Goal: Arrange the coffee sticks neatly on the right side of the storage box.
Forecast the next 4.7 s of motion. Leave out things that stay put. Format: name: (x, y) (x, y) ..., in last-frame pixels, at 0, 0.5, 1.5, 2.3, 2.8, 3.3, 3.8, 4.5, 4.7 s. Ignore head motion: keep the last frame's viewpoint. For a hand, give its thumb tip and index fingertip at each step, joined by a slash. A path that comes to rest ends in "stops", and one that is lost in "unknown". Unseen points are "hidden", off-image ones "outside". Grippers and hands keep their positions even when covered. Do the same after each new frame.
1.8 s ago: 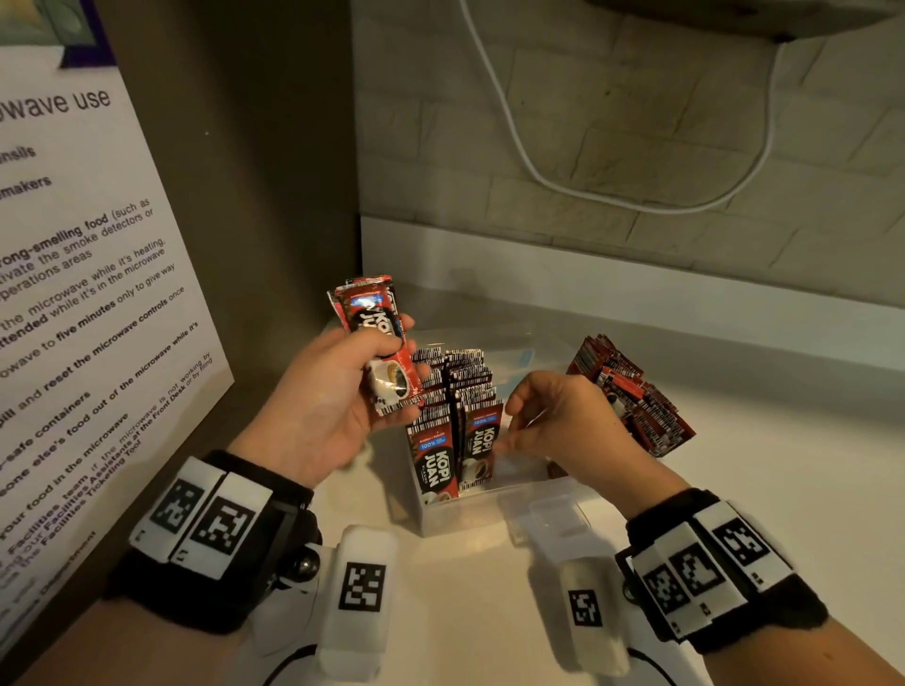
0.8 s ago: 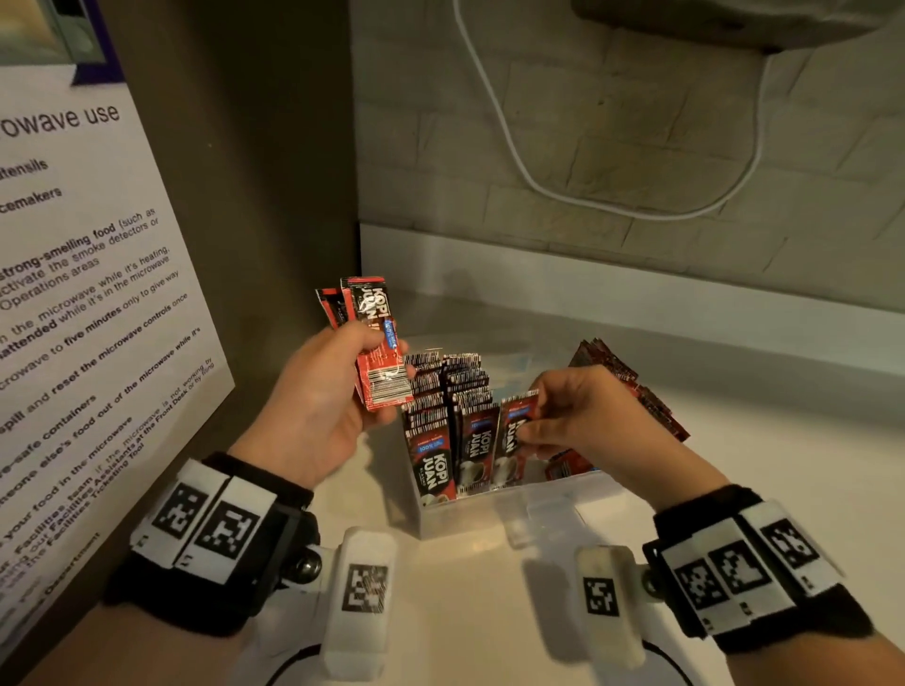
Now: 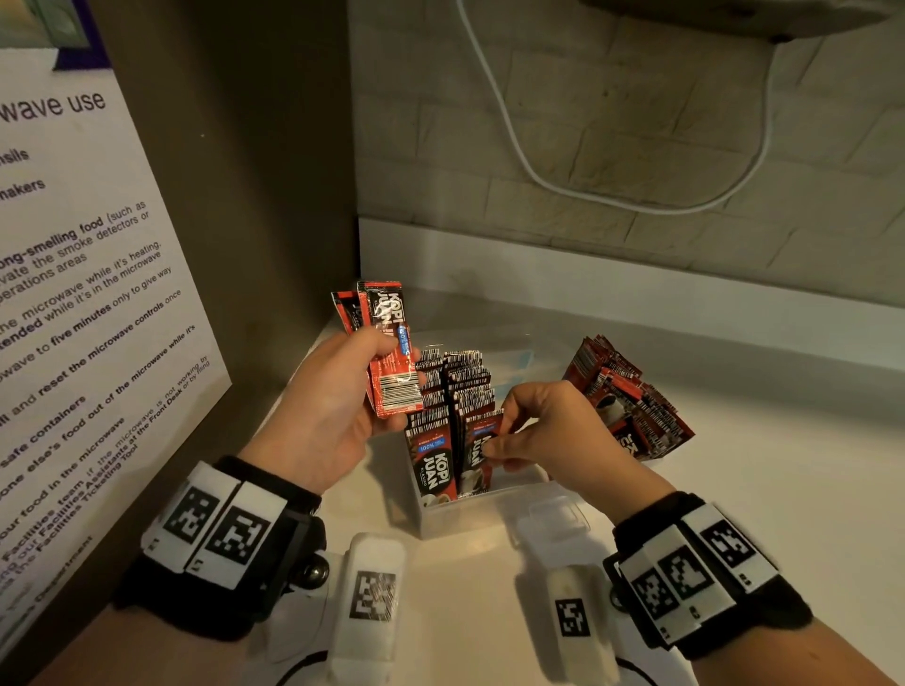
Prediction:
small bunch of red coffee sticks: (383, 348) (394, 341) (409, 337) (357, 356) (424, 367) (382, 342) (397, 306) (498, 336) (498, 364)
red and black coffee stick: hidden (372, 328) (509, 320) (478, 453) stops
left hand: (395, 336)/(410, 331) (420, 341)/(421, 337) (477, 337)/(451, 335) (396, 331)/(400, 350) (501, 450)/(446, 353) (456, 386)/(416, 340) (410, 303)/(420, 283) (491, 320)/(483, 302) (492, 349)/(478, 341)
right hand: (486, 449)/(505, 441) (506, 398)/(529, 395) (504, 342)/(503, 325) (487, 469)/(503, 451) (472, 487)/(479, 438) (465, 486)/(465, 442) (483, 363)/(506, 324) (489, 367)/(496, 352) (489, 391)/(495, 382)

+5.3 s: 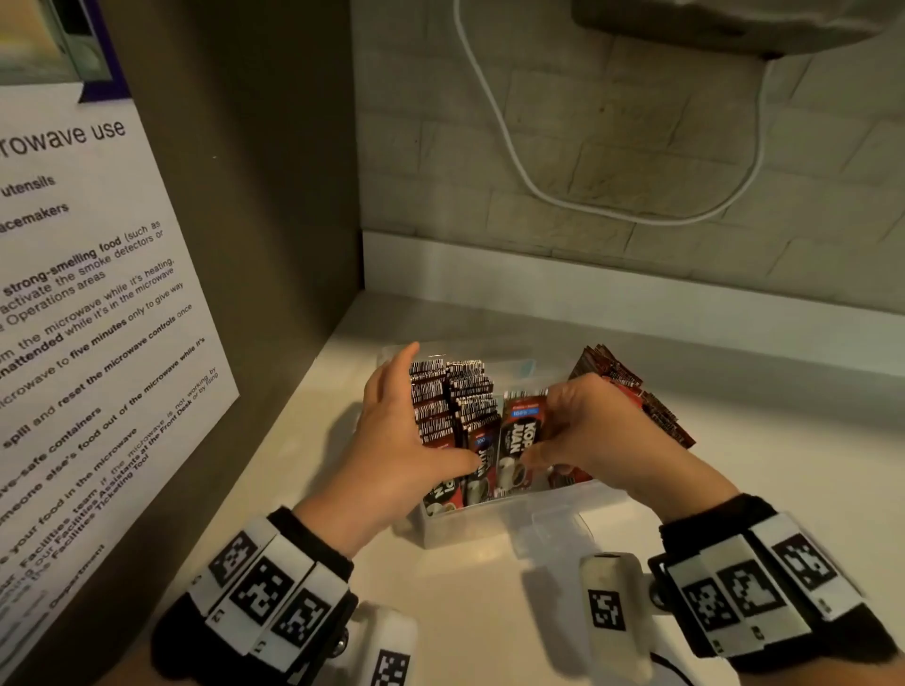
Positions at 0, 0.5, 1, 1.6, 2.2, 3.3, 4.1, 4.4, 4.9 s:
small bunch of red coffee sticks: (519, 441) (487, 463) (491, 465) (486, 462) hidden (509, 470) stops
large bunch of red coffee sticks: (602, 368) (602, 368) (602, 368) (602, 368) (602, 368) (629, 416) (623, 405) stops
left hand: (478, 462)/(423, 336) (466, 425)/(461, 338) (469, 430)/(465, 345) (460, 428)/(459, 344) (604, 423)/(569, 316) (620, 439)/(582, 390) (605, 423)/(597, 407) (593, 416)/(583, 397) (597, 413)/(593, 393)
right hand: (519, 464)/(514, 447) (491, 490)/(507, 470) (480, 495)/(484, 455) (475, 496)/(490, 458) (617, 344)/(631, 329) (581, 381)/(555, 370) (617, 452)/(578, 396) (630, 450)/(580, 385) (612, 446)/(580, 369)

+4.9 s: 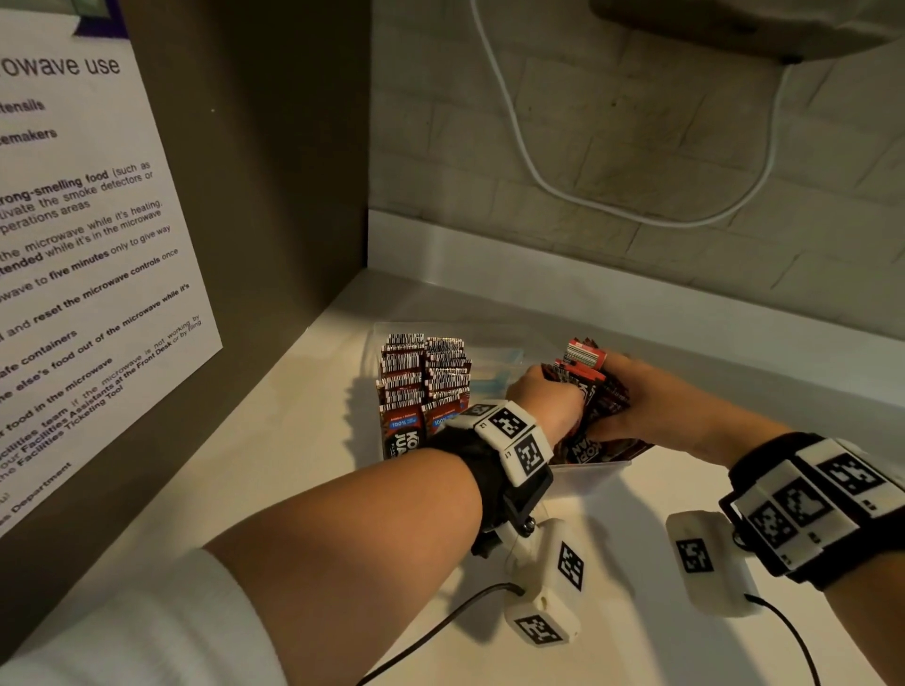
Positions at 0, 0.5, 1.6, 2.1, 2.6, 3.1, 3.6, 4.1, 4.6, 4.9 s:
large bunch of red coffee sticks: (587, 389) (574, 387) (498, 279) (512, 287) (423, 287) (395, 250) (417, 271) (314, 321) (328, 350) (324, 348)
red and black coffee stick: hidden hidden hidden hidden (481, 281) (538, 218) (504, 263) (503, 359) (476, 370) (476, 370)
red and black coffee stick: hidden hidden hidden hidden hidden (417, 242) (435, 267) (328, 318) (341, 345) (338, 343)
left hand: (572, 403)/(572, 385) (553, 394)/(552, 373) (504, 218)/(469, 189) (541, 247)/(506, 240) (486, 303)/(492, 292) (465, 267)/(449, 250) (480, 315)/(466, 284) (372, 336)/(354, 322) (377, 361)/(367, 349) (375, 356)/(363, 343)
right hand: (583, 436)/(562, 359) (582, 433)/(563, 353) (508, 353)/(538, 296) (503, 339)/(548, 302) (485, 284)/(484, 277) (513, 252)/(508, 245) (526, 254)/(550, 231) (511, 367)/(499, 352) (487, 381)/(493, 369) (483, 384)/(506, 365)

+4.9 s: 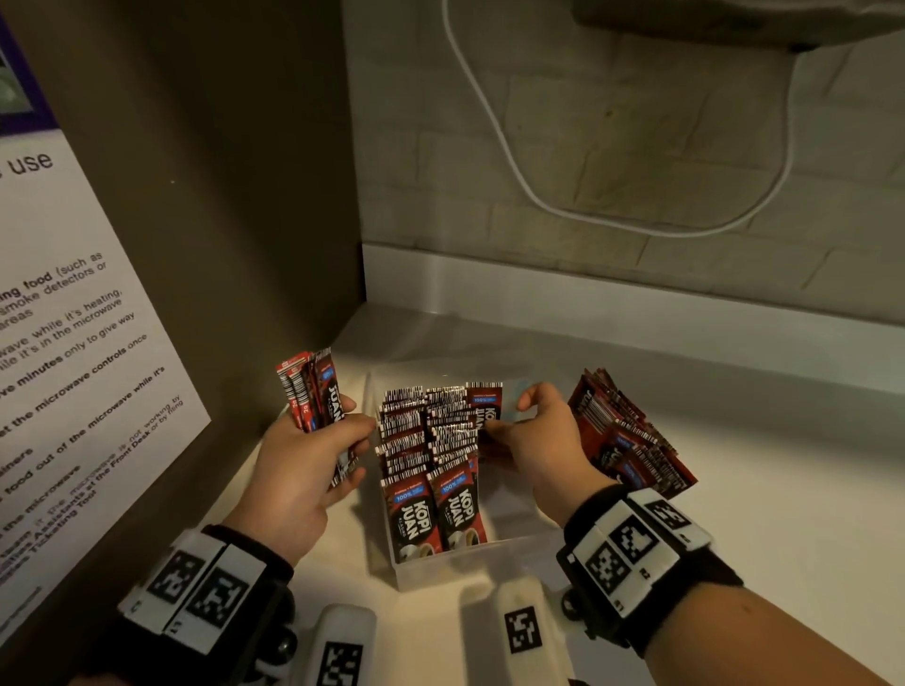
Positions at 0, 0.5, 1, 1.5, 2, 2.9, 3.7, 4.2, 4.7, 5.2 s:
large bunch of red coffee sticks: (318, 410) (311, 408) (313, 410) (298, 394) (360, 356) (294, 404) (303, 408) (294, 376) (377, 373) (369, 350)
red and black coffee stick: (331, 406) (326, 404) (328, 404) (315, 388) (406, 339) (492, 418) (488, 420) (485, 429) (485, 429) hidden
red and black coffee stick: hidden hidden hidden hidden hidden (314, 403) (321, 408) (329, 369) (449, 388) (456, 410)
red and black coffee stick: hidden hidden hidden hidden hidden hidden hidden hidden (409, 367) (400, 349)
left hand: (373, 415)/(358, 403) (372, 412)/(353, 400) (372, 412)/(354, 399) (367, 400)/(343, 388) (427, 379)/(429, 358) (350, 399)/(338, 395) (358, 402)/(346, 398) (337, 369)/(344, 358) (443, 402)/(429, 374) (440, 374)/(427, 351)
right hand: (493, 429)/(515, 409) (480, 421)/(520, 415) (472, 419)/(479, 447) (474, 423)/(477, 443) (442, 364)/(458, 374) (499, 441)/(508, 423) (484, 432)/(499, 434) (509, 374)/(534, 372) (461, 354)/(473, 346) (448, 451)/(462, 431)

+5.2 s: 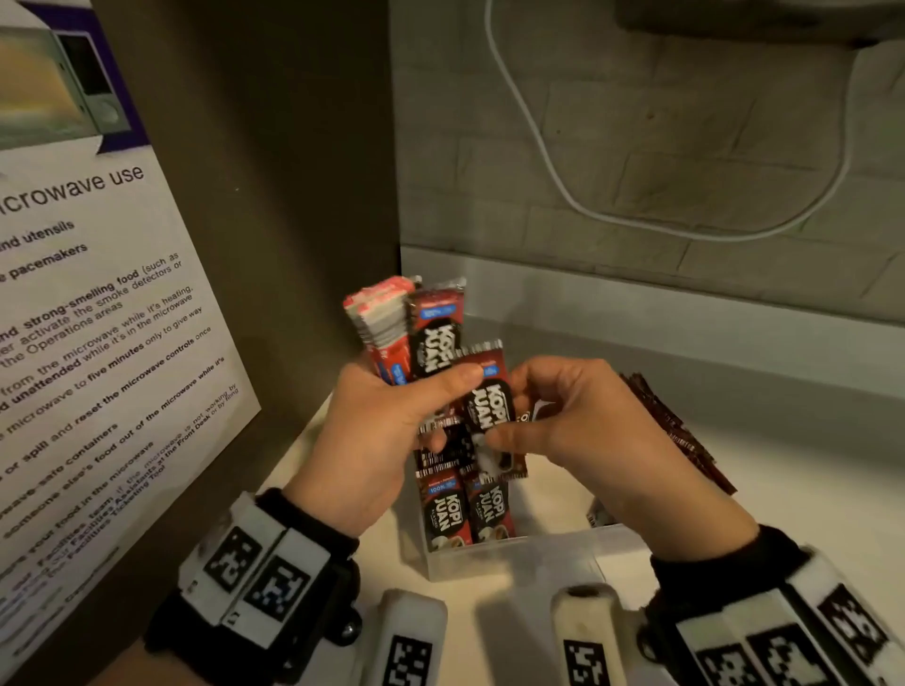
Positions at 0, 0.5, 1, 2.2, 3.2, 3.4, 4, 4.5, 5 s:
large bunch of red coffee sticks: (410, 347) (330, 387) (367, 435) (413, 381) (354, 423) (366, 439) (371, 440) (371, 441) (342, 430)
red and black coffee stick: (491, 407) (537, 423) (524, 424) hidden hidden hidden hidden hidden hidden
red and black coffee stick: (438, 347) (350, 385) (381, 433) (463, 398) (535, 421) (524, 436) (526, 432) (522, 426) (522, 426)
left hand: (477, 372)/(464, 349) (385, 375)/(372, 373) (413, 429)/(411, 424) (487, 424)/(479, 393) (394, 407)/(395, 409) (409, 424)/(410, 428) (411, 427)/(414, 429) (410, 426)/(411, 429) (384, 410)/(382, 416)
right hand: (482, 446)/(496, 428) (545, 424)/(548, 425) (522, 435)/(538, 426) (474, 383)/(482, 374) (547, 441)/(547, 441) (537, 453)/(534, 451) (525, 455)/(544, 444) (524, 491)/(522, 476) (533, 467)/(529, 457)

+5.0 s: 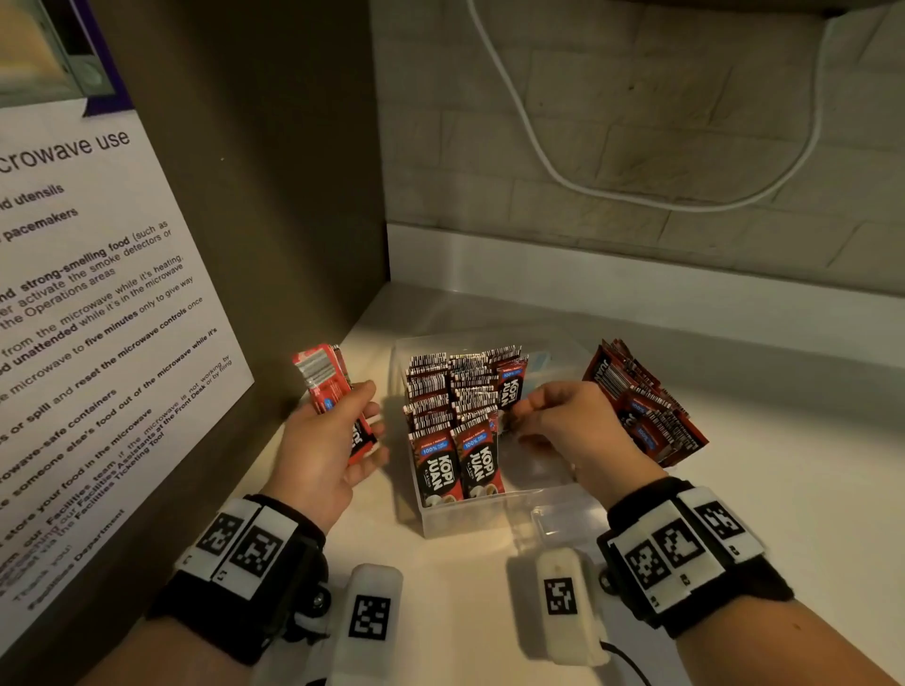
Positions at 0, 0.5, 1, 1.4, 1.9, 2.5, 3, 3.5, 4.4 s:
large bunch of red coffee sticks: (335, 399) (373, 342) (372, 348) (344, 310) (324, 343) (334, 371) (337, 374) (334, 375) (421, 347)
red and black coffee stick: hidden (399, 348) (476, 315) (457, 356) (556, 378) (513, 406) (509, 400) (507, 398) hidden
left hand: (376, 379)/(374, 385) (437, 337)/(440, 331) (418, 324)/(428, 350) (430, 328)/(419, 304) (380, 331)/(373, 333) (382, 354)/(373, 361) (383, 359)/(376, 364) (379, 357)/(373, 365) (479, 361)/(482, 342)
right hand: (521, 430)/(516, 420) (454, 356)/(460, 350) (492, 329)/(498, 305) (492, 358)/(484, 332) (549, 396)/(545, 373) (518, 419)/(526, 411) (511, 415)/(525, 403) (517, 452)/(501, 435) (471, 332)/(464, 320)

